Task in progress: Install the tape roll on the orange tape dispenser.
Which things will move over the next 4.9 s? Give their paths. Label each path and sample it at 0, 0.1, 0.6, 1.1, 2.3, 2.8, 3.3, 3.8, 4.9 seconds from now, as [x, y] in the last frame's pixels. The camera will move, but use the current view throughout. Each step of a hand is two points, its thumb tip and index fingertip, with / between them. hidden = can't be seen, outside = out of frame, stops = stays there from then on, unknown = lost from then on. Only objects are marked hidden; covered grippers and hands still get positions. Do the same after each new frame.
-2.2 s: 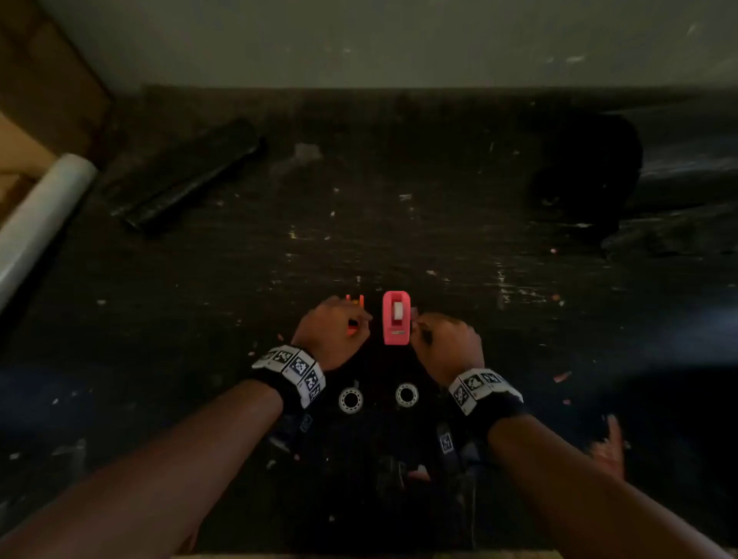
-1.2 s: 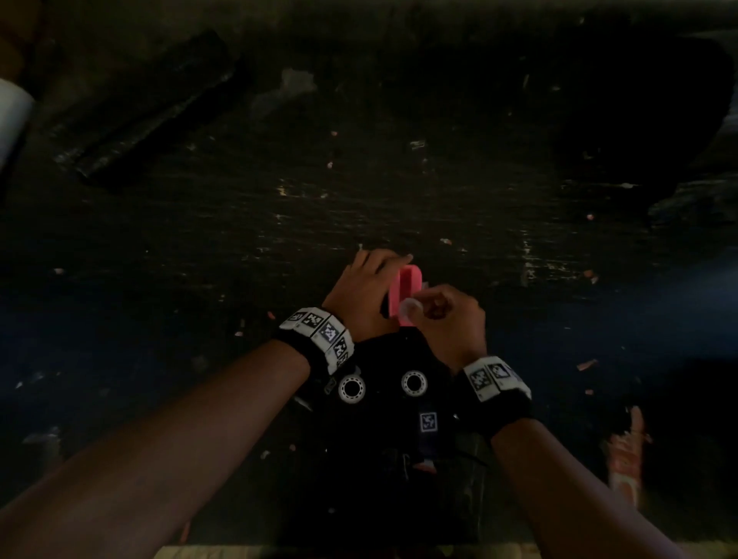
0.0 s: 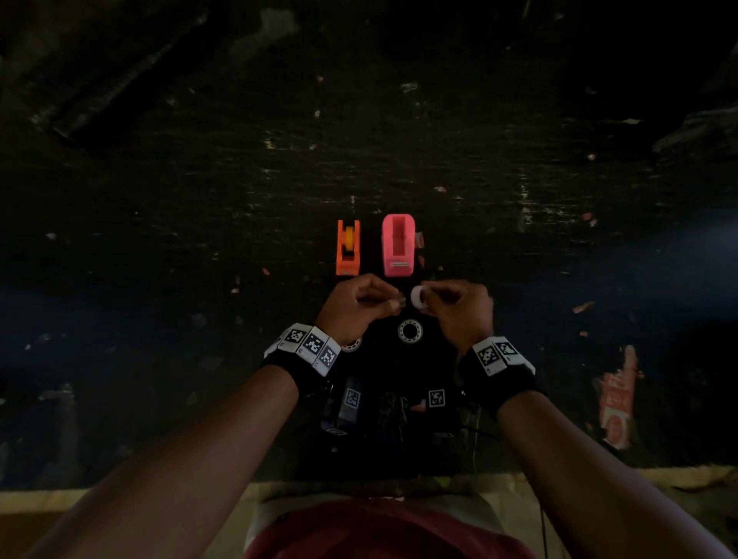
thin white tape roll: [419, 297] [430, 298] [436, 301] hidden [436, 307] stops
white tape roll: [411, 332] [411, 332] [411, 332] [414, 311] [412, 305] [426, 296] [427, 288] [421, 291] [418, 290]
small clear tape spindle: [400, 302] [398, 299] [384, 303] [371, 308] [392, 311] [392, 308] [387, 301] stops
left hand: [392, 307]/[393, 297] [393, 305]/[391, 295] [380, 309]/[380, 296] [366, 312]/[368, 298] [383, 314]/[392, 299] [384, 306]/[394, 294] [379, 304]/[386, 291] stops
right hand: [425, 294]/[420, 285] [439, 291]/[435, 285] [400, 350]/[409, 315] [407, 317]/[408, 291] [412, 313]/[413, 292] [433, 294]/[424, 273] [442, 283]/[428, 280] [437, 287]/[428, 272] [426, 287]/[417, 267]

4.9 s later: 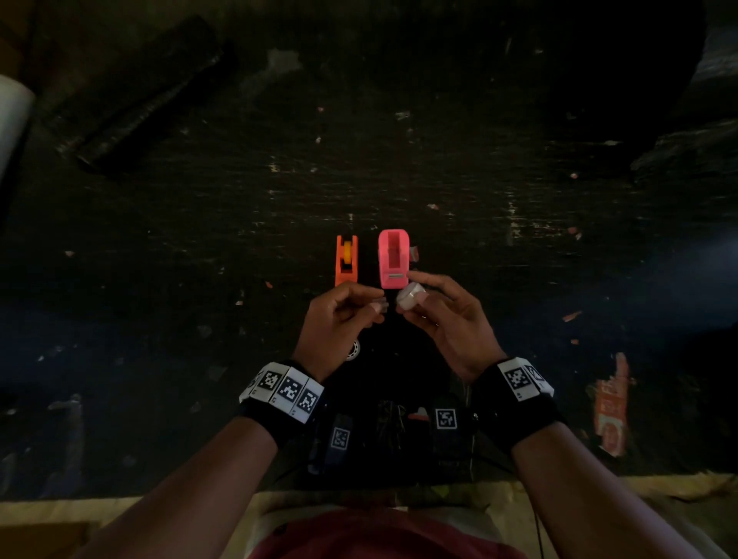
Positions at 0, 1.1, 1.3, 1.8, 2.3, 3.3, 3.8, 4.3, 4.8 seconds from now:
white tape roll: [411, 297] [400, 298] [393, 298] [393, 292] [393, 243] stops
small clear tape spindle: [382, 305] [392, 300] [393, 299] [395, 293] hidden hidden hidden hidden hidden
left hand: [373, 307]/[380, 296] [398, 302]/[395, 282] [400, 306]/[398, 284] [391, 294]/[397, 275] [394, 282]/[392, 227] [396, 281]/[385, 232] [399, 281]/[390, 235] [393, 282]/[391, 240] [390, 281]/[392, 239]
right hand: [418, 293]/[409, 276] [410, 302]/[398, 289] [407, 297]/[399, 289] [404, 288]/[402, 279] [392, 240]/[399, 238] [396, 254]/[400, 250] [397, 255]/[396, 252] [399, 289]/[394, 286] [395, 282]/[404, 275]

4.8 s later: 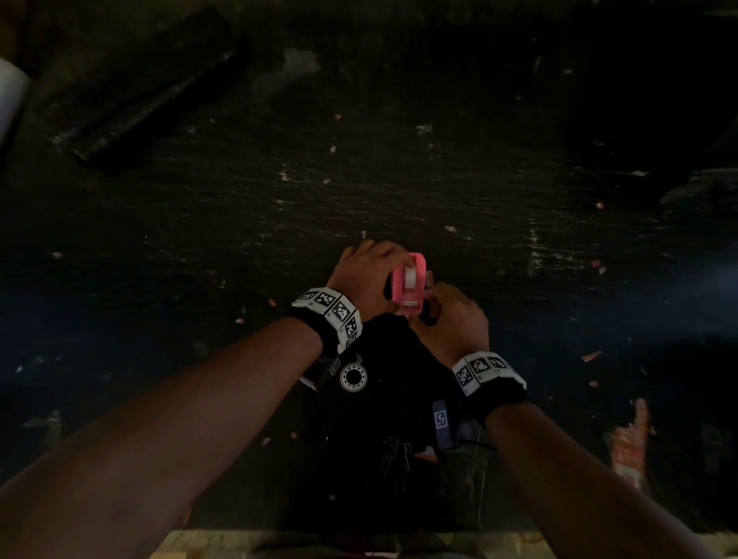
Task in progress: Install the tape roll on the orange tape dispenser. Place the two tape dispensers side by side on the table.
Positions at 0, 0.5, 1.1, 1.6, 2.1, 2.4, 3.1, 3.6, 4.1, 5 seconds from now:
orange tape dispenser body: hidden [357, 285] [372, 301] [379, 324] [374, 334] [368, 339] [400, 346] [416, 359] [394, 373] [383, 366]
orange dispenser side panel: hidden [347, 284] [359, 300] [300, 326] [292, 332] [288, 336] [278, 344] [278, 344] [278, 344] [286, 331]
white tape roll: [354, 377] [354, 377] [354, 377] [354, 377] [354, 377] [354, 377] [354, 377] [356, 361] [368, 344] [383, 333]
yellow tape roll: hidden [359, 275] [373, 286] [382, 303] [374, 314] [366, 319] [316, 384] hidden hidden [311, 384]
left hand: [405, 310]/[408, 263] [353, 329]/[359, 251] [368, 346]/[369, 261] [313, 334]/[312, 289] [352, 331]/[346, 284] [362, 329]/[363, 305] [340, 400]/[328, 368] [359, 387]/[355, 355] [361, 367]/[363, 330] [286, 359]/[298, 300]
right hand: [410, 311]/[420, 304] [407, 310]/[415, 300] [381, 318]/[386, 260] [385, 338]/[385, 281] [380, 349]/[378, 289] [375, 354]/[372, 293] [405, 355]/[407, 298] [420, 368]/[422, 308] [400, 382]/[399, 320] [392, 373]/[392, 310]

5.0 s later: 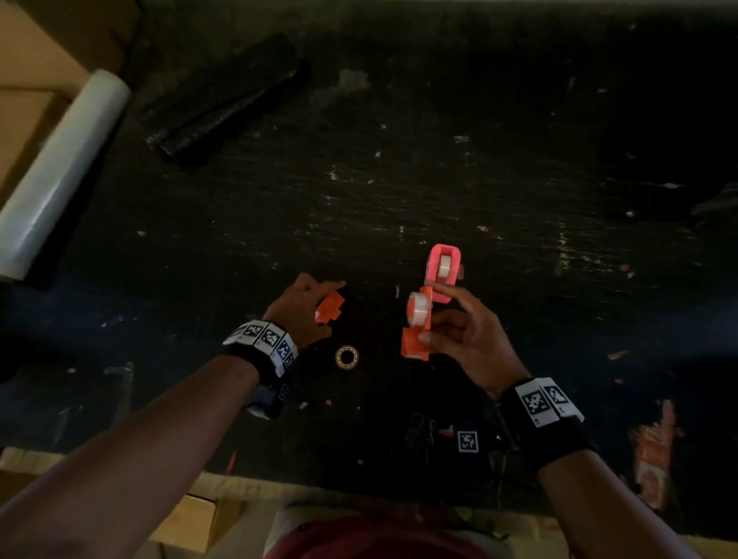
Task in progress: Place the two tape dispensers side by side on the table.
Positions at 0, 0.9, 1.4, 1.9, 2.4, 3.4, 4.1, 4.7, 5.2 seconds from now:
orange tape dispenser body: [419, 327] [420, 325] [414, 310] [401, 268] stops
orange dispenser side panel: [329, 308] [397, 315] [404, 308] [393, 267] stops
white tape roll: [417, 309] [421, 307] [418, 297] [403, 257] stops
left hand: [327, 333]/[341, 281] [394, 328]/[398, 279] [407, 319]/[407, 270] [394, 279]/[398, 243] [390, 298]/[400, 239] [395, 302]/[412, 245] [393, 305]/[411, 247] [393, 304]/[412, 244] [370, 364]/[366, 328]
right hand: [425, 341]/[428, 286] [427, 340]/[430, 285] [423, 329]/[427, 274] [404, 278]/[414, 242] [408, 269]/[415, 240] [404, 312]/[401, 310] [401, 302]/[408, 298] [400, 297]/[413, 300] [455, 353]/[468, 326]

